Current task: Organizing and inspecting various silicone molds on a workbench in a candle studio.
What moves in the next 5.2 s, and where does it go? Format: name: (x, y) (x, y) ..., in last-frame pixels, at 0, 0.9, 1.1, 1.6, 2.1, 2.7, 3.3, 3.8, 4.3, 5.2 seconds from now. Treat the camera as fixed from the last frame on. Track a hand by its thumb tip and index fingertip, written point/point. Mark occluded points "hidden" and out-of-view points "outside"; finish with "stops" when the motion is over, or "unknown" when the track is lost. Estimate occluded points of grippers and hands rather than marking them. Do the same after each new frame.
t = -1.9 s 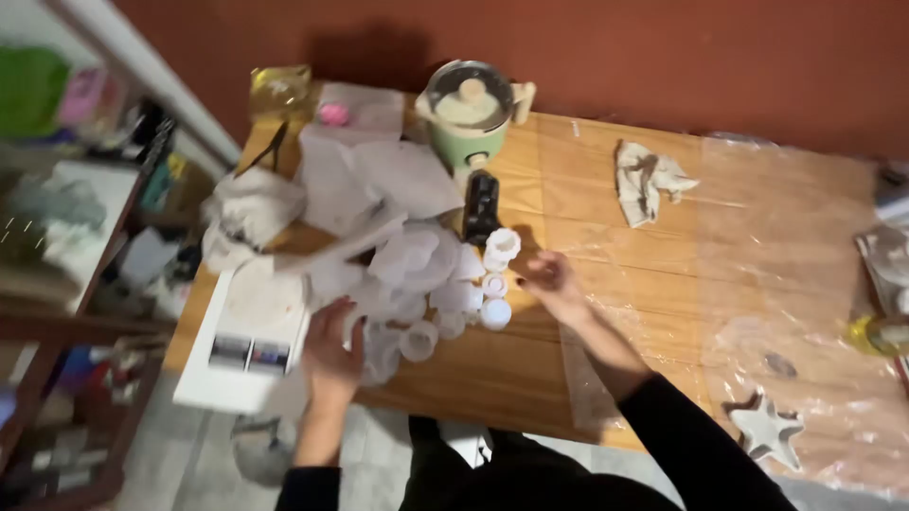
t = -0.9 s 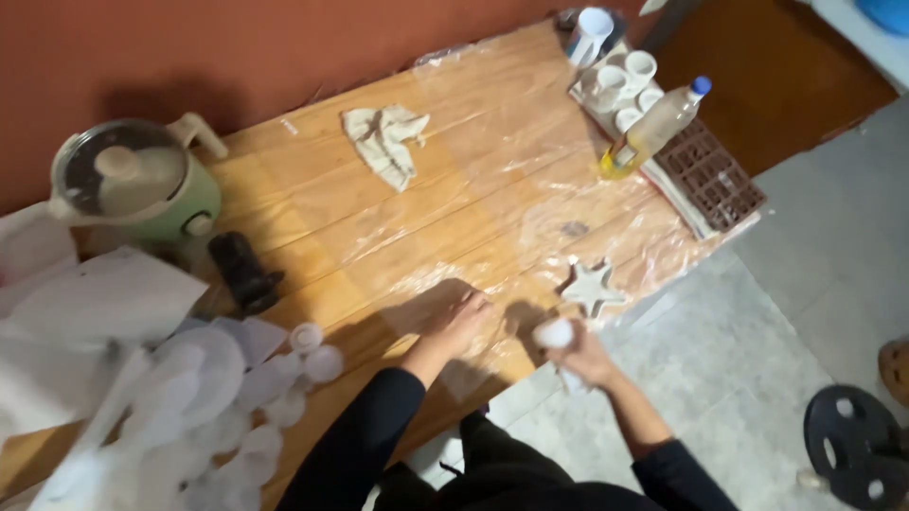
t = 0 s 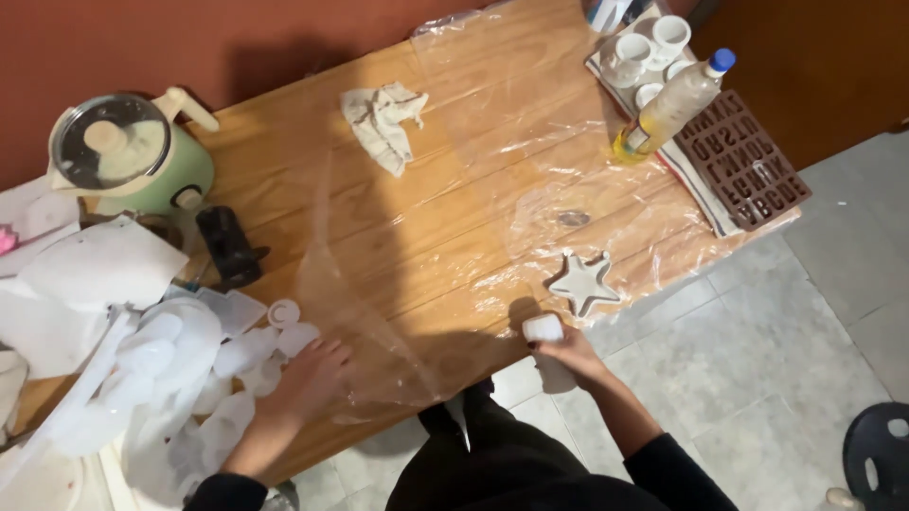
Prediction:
tall white pillar mold: (548, 348) (453, 298) (485, 293) stops
small clear plastic sheet: (391, 319) (375, 318) (384, 317) (396, 261) (415, 241) stops
large clear plastic sheet: (547, 149) (547, 149) (547, 149) (539, 155) (544, 131) (553, 115) (542, 125) (542, 125) (543, 130) (552, 124)
crumpled cream rag: (382, 122) (382, 122) (382, 122) (382, 122) (382, 122) (355, 83) (381, 84) stops
gray star-shaped dish: (582, 282) (582, 282) (582, 282) (582, 282) (582, 282) (582, 282) (579, 273) (652, 217) (663, 197) (663, 197)
left hand: (341, 374)/(345, 369) (412, 324)/(386, 259) (406, 313)/(384, 260) (479, 242)/(460, 181) (495, 191)/(475, 141) (418, 104)/(392, 77) (536, 334)/(545, 323) (533, 339)/(545, 316) (543, 331)/(548, 295) (399, 200)/(370, 170)
right hand: (533, 347)/(533, 331) (445, 317)/(467, 286) (438, 303)/(464, 256) (494, 219)/(504, 203) (531, 198)/(532, 197) (516, 208)/(516, 207) (576, 290)/(612, 257) (643, 232)/(691, 201) (572, 294)/(581, 285) (562, 302)/(574, 279)

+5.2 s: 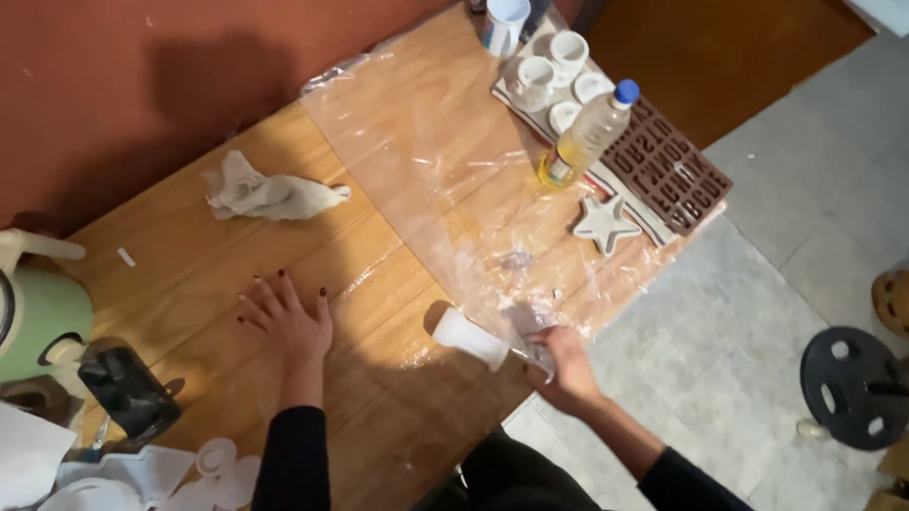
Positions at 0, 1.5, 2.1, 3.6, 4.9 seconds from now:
large clear plastic sheet: (469, 177) (456, 201) stops
crumpled cream rag: (270, 193) (349, 83) (363, 103) stops
left hand: (323, 293)/(282, 269) (305, 400)/(259, 382) (373, 455)/(323, 431) outside outside
right hand: (524, 367)/(530, 341) (381, 77)/(376, 59) (350, 312)/(337, 268) (319, 422)/(285, 392) (303, 384)/(292, 362)

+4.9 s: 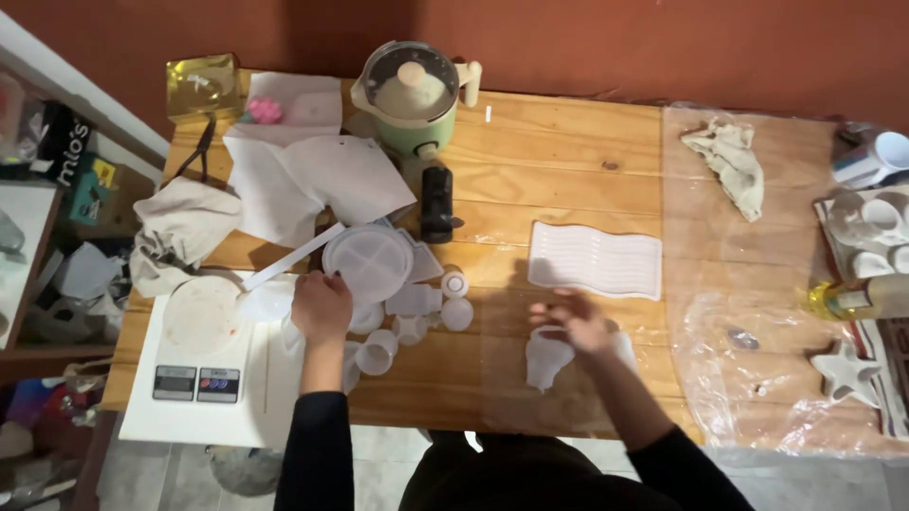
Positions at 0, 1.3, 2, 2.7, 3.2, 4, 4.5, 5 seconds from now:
large round coaster mold: (368, 263) (708, 358) (695, 346) (338, 367) (255, 390) (384, 356) (446, 355) (507, 167)
Christmas tree mold: (419, 260) (419, 260) (419, 260) (419, 260) (370, 258) (668, 391) (655, 373) (655, 373)
left hand: (333, 276)/(327, 285) (326, 355)/(313, 342) (280, 336)/(274, 320) (296, 382)/(322, 367) (200, 416)/(237, 375) (349, 370)/(362, 342) (406, 374)/(424, 334) (347, 398)/(355, 365)
right hand: (558, 310)/(554, 290) (699, 385)/(702, 367) (714, 367)/(717, 368) (441, 269)/(450, 270) (403, 258)/(407, 254) (706, 439)/(708, 430) (515, 378)/(511, 351) (532, 186)/(528, 185)

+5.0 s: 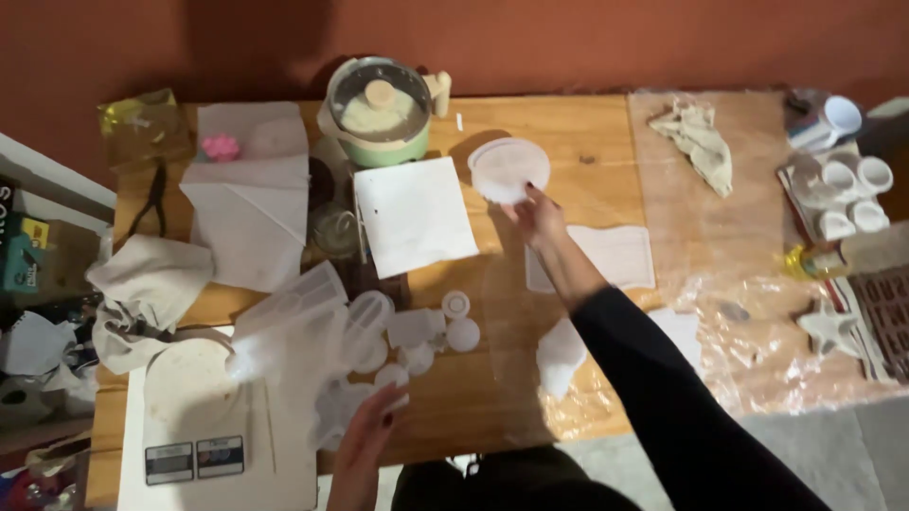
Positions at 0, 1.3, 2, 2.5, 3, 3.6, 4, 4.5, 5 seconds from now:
dome-topped cylindrical mold: (462, 335) hidden (545, 319) (553, 324) stops
small figurine mold: (416, 328) (416, 328) (416, 328) (483, 381) (519, 396) (493, 438) (552, 360) (539, 364) (539, 364)
small cup-shaped mold: (391, 379) (391, 379) (391, 379) (391, 379) (391, 379) (391, 379) (391, 379) (421, 418) (453, 434)
left hand: (386, 427)/(386, 391) (357, 467)/(366, 427) (372, 465)/(387, 437) (370, 460)/(385, 434) (420, 455)/(433, 438) (485, 472)/(476, 425) (469, 499)/(463, 464) (421, 434)/(419, 393) (433, 445)/(424, 422)
right hand: (529, 184)/(522, 183) (456, 352)/(442, 313) (539, 333)/(554, 293) (487, 397)/(488, 368) (535, 406)/(531, 381) (510, 449)/(506, 408) (544, 372)/(567, 349) (527, 397)/(543, 371) (474, 447)/(483, 417)

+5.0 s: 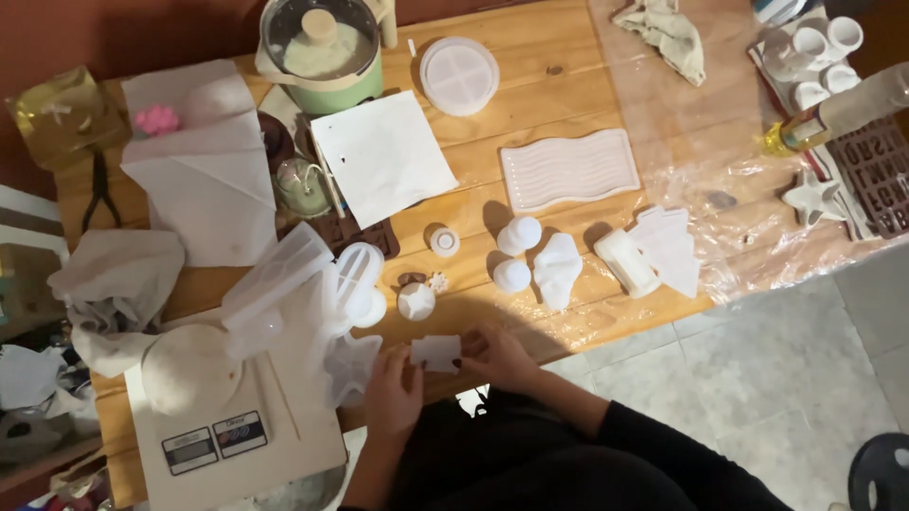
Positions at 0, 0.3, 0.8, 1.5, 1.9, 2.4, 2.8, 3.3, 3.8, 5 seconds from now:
small cup-shaped mold: (436, 353) (451, 356) (523, 307) (514, 315) stops
translucent star mold: (349, 366) (349, 366) (349, 366) (388, 356) (492, 354) (602, 322) (597, 312) stops
small round bowl mold: hidden hidden hidden (360, 377) (360, 377) (360, 377) (360, 377) (357, 374) (569, 272) (560, 223)
left hand: (418, 366)/(406, 347) (455, 366)/(432, 336) (438, 400)/(436, 386) (375, 388)/(374, 378) (456, 375)/(462, 352) (437, 338)/(439, 313) (327, 396)/(325, 380) (371, 395)/(367, 390) (520, 365)/(531, 347) (319, 351)/(307, 330)
right hand: (459, 363)/(465, 336) (458, 381)/(455, 338) (516, 325)/(531, 290) (467, 367)/(465, 334) (518, 370)/(507, 341) (609, 339)/(610, 328) (618, 326)/(627, 336) (513, 354)/(507, 345) (589, 287)/(587, 250) (540, 218)/(545, 202)

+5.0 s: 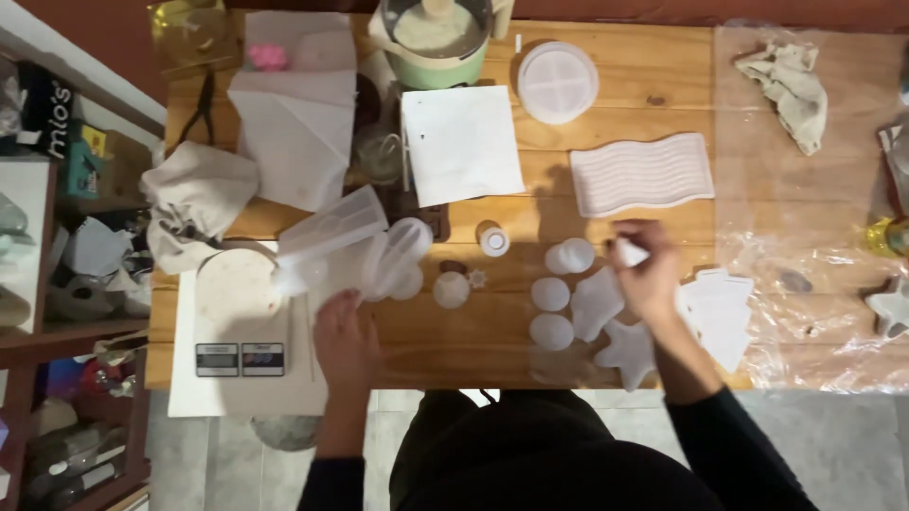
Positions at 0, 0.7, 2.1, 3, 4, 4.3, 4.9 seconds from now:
oval silicone mold: (398, 254) (421, 231) (691, 249) (691, 249) (691, 249) (691, 249) (707, 241)
ginkgo leaf dish mold: (341, 277) (304, 232) (365, 377) (332, 471) (787, 304) (803, 304) (803, 304)
left hand: (370, 315)/(365, 294) (269, 262)/(276, 247) (320, 431)/(323, 432) (274, 494)/(276, 472) (466, 361)/(473, 344) (455, 359)/(457, 344) (446, 361)/(449, 345)
right hand: (610, 244)/(619, 229) (454, 239)/(445, 215) (466, 306)/(426, 287) (403, 351)/(379, 325) (804, 325)/(797, 321) (729, 271)/(735, 240) (732, 221)/(725, 245)

